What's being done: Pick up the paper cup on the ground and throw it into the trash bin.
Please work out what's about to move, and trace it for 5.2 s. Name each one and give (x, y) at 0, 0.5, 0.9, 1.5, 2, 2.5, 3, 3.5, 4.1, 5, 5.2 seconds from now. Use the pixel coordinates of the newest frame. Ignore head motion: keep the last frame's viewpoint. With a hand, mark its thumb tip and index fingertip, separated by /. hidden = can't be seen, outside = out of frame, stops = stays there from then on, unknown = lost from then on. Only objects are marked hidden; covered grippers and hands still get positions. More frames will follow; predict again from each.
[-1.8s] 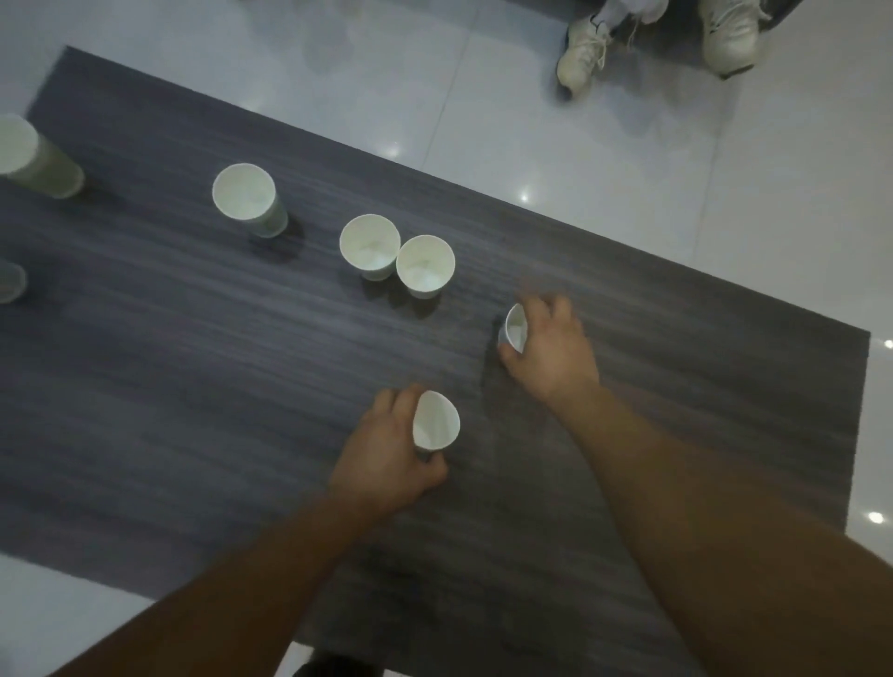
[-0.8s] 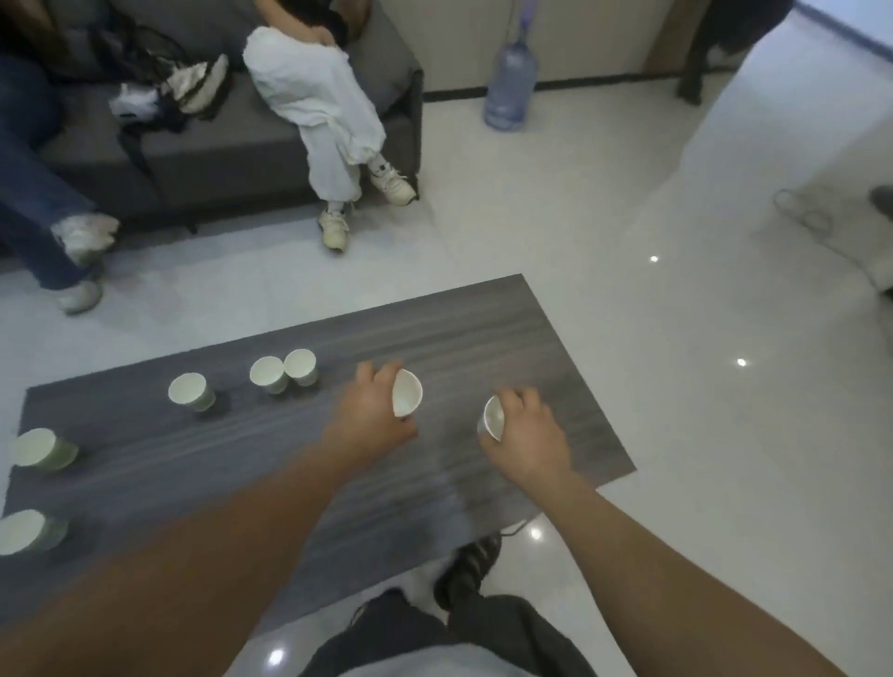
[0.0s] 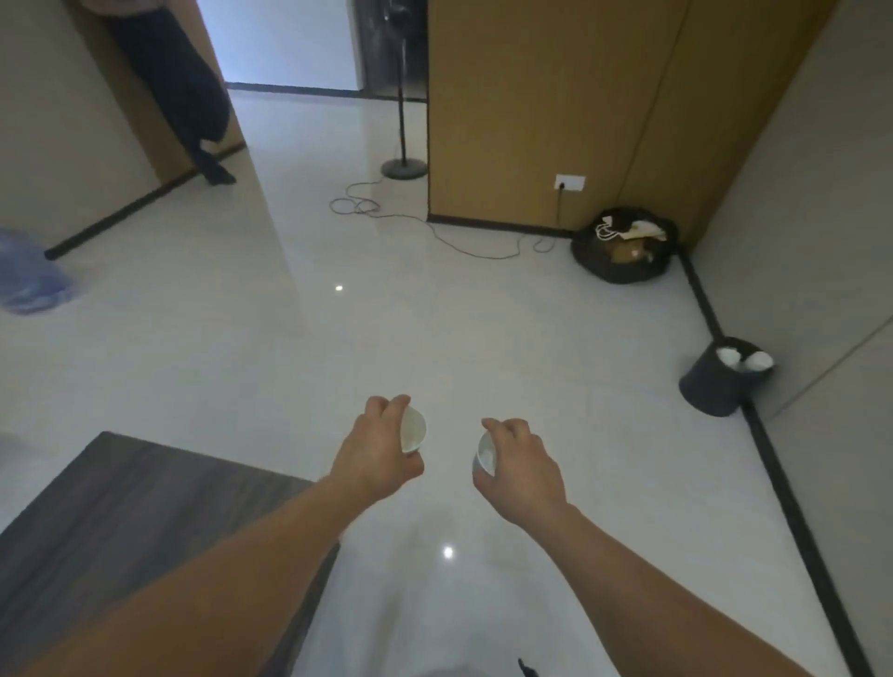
white paper cup: (412, 429) (598, 352) (682, 308) (781, 273) (788, 261) (759, 305) (739, 352) (740, 334) hidden hidden hidden
white paper cup: (487, 452) (655, 383) (732, 342) (839, 294) (846, 277) (794, 320) (760, 359) (761, 342) hidden hidden hidden
left hand: (422, 453)/(403, 395) (599, 368)/(596, 329) (680, 321)/(684, 290) (783, 285)/(781, 258) (792, 269)/(787, 253) (765, 311)/(761, 299) (743, 357)/(738, 346) (746, 344)/(734, 324) (728, 255)/(706, 240) (738, 276)/(706, 268) (733, 309)/(701, 307)
right hand: (476, 460)/(486, 417) (644, 387)/(662, 361) (720, 343)/(743, 327) (829, 296)/(847, 280) (833, 278)/(852, 267) (784, 319)/(797, 316) (750, 363)/(766, 351) (751, 350)/(768, 331) (744, 257)/(745, 243) (736, 267)/(703, 249) (731, 302)/(693, 284)

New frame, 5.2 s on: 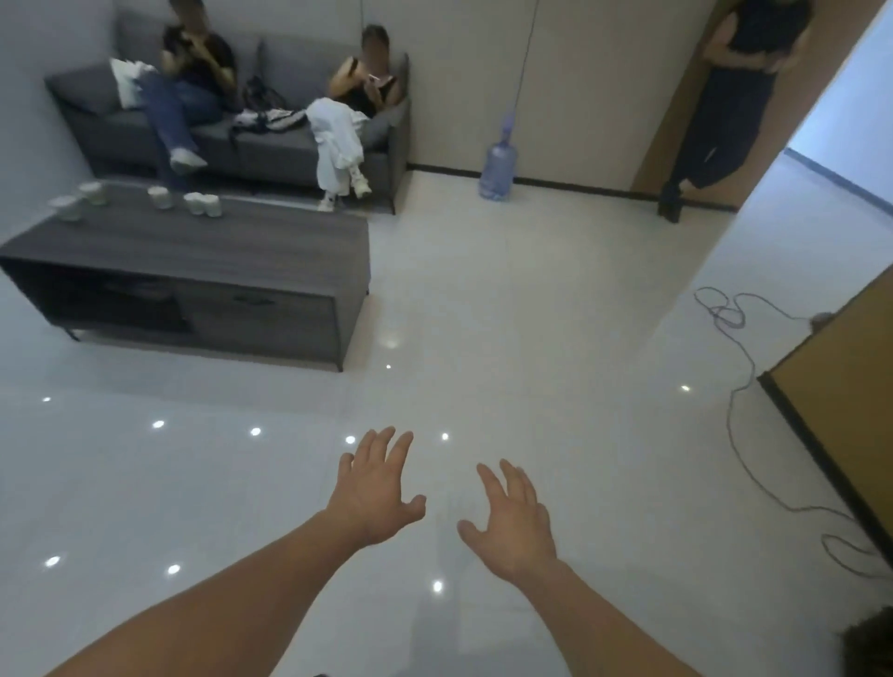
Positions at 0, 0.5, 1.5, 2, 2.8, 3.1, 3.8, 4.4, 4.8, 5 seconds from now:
white paper cup: (212, 205) (212, 205) (212, 205) (212, 205) (212, 205) (212, 205) (194, 211) (161, 213) (143, 198) (127, 177)
white paper cup: (195, 204) (195, 204) (195, 204) (195, 204) (195, 204) (195, 204) (195, 204) (195, 203) (178, 211) (158, 191)
left hand: (426, 491)/(405, 426) (249, 406)/(221, 364) (103, 252)/(78, 234) (99, 204)/(79, 185) (106, 173)/(103, 163) (133, 197)/(134, 189) (182, 215)/(181, 207) (163, 217)/(162, 208) (143, 203)/(145, 192) (125, 182)/(131, 172)
right hand: (460, 515)/(483, 458) (275, 406)/(291, 359) (144, 252)/(153, 231) (139, 210)/(152, 196) (132, 181)/(151, 175) (162, 198)/(182, 190) (187, 211)/(204, 206) (186, 209)/(194, 196) (168, 209)/(184, 204) (148, 189)/(165, 182)

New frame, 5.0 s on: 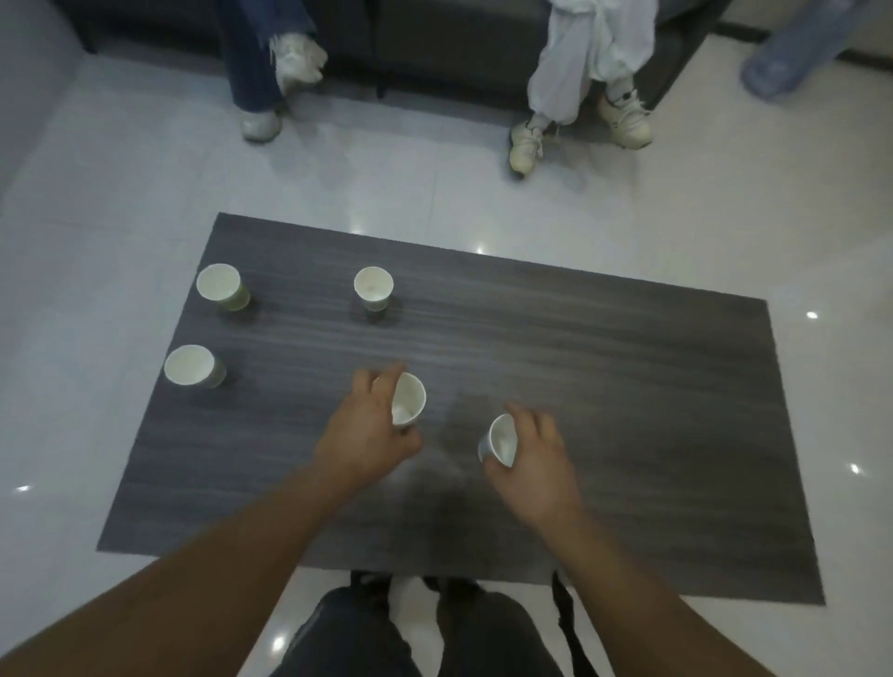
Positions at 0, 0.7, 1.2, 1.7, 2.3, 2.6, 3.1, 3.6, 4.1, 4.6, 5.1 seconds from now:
white paper cup: (407, 399) outside outside outside hidden hidden hidden outside outside outside outside
white paper cup: (500, 440) outside outside outside hidden hidden hidden outside outside outside hidden
left hand: (416, 431)/(400, 361) outside outside outside unknown
right hand: (483, 450)/(504, 398) outside outside outside unknown

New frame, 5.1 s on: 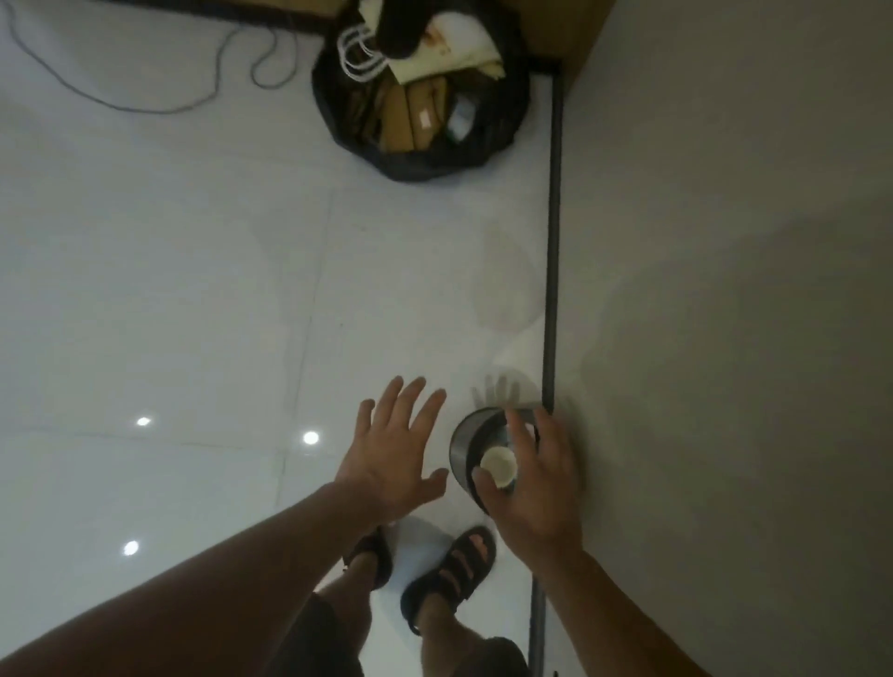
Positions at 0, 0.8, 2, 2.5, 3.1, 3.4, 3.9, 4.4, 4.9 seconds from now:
right hand: (474, 460)/(511, 406) outside unknown

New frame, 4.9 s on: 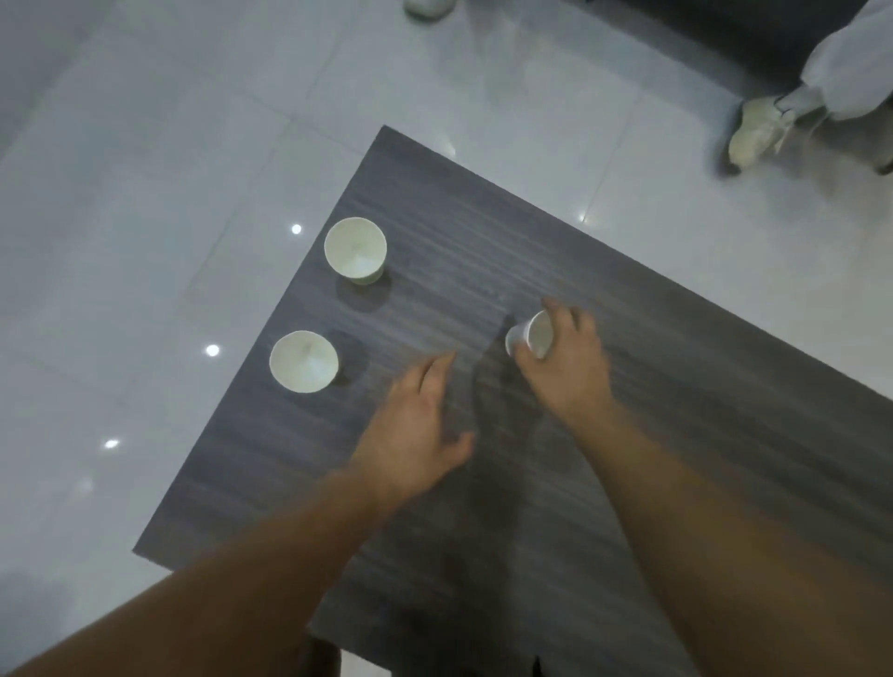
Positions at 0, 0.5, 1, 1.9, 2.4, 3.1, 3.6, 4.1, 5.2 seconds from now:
white paper cup: (532, 335) (347, 455) (180, 492) outside hidden hidden hidden hidden outside
white paper cup: (304, 362) (304, 362) (315, 417) outside hidden hidden hidden hidden outside
left hand: (475, 431)/(451, 344) (362, 487)/(337, 409) (208, 533)/(158, 454) outside unknown
right hand: (516, 340)/(544, 299) (334, 400)/(375, 341) (312, 439)/(305, 376) outside unknown

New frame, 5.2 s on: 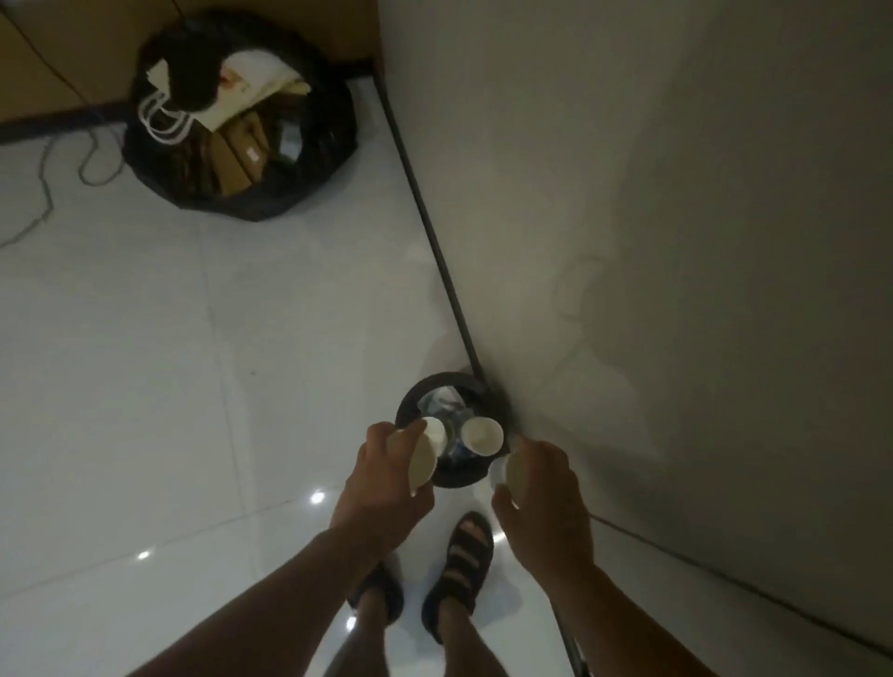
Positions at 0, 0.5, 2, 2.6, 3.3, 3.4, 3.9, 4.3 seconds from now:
white paper cup: (420, 461) (448, 438) hidden hidden hidden hidden hidden hidden
white paper cup: (507, 476) (485, 440) (400, 650) hidden hidden hidden hidden hidden
left hand: (437, 483)/(424, 423) (454, 457)/(447, 419) outside unknown
right hand: (493, 483)/(515, 437) (468, 449)/(488, 412) outside/(131, 590) unknown

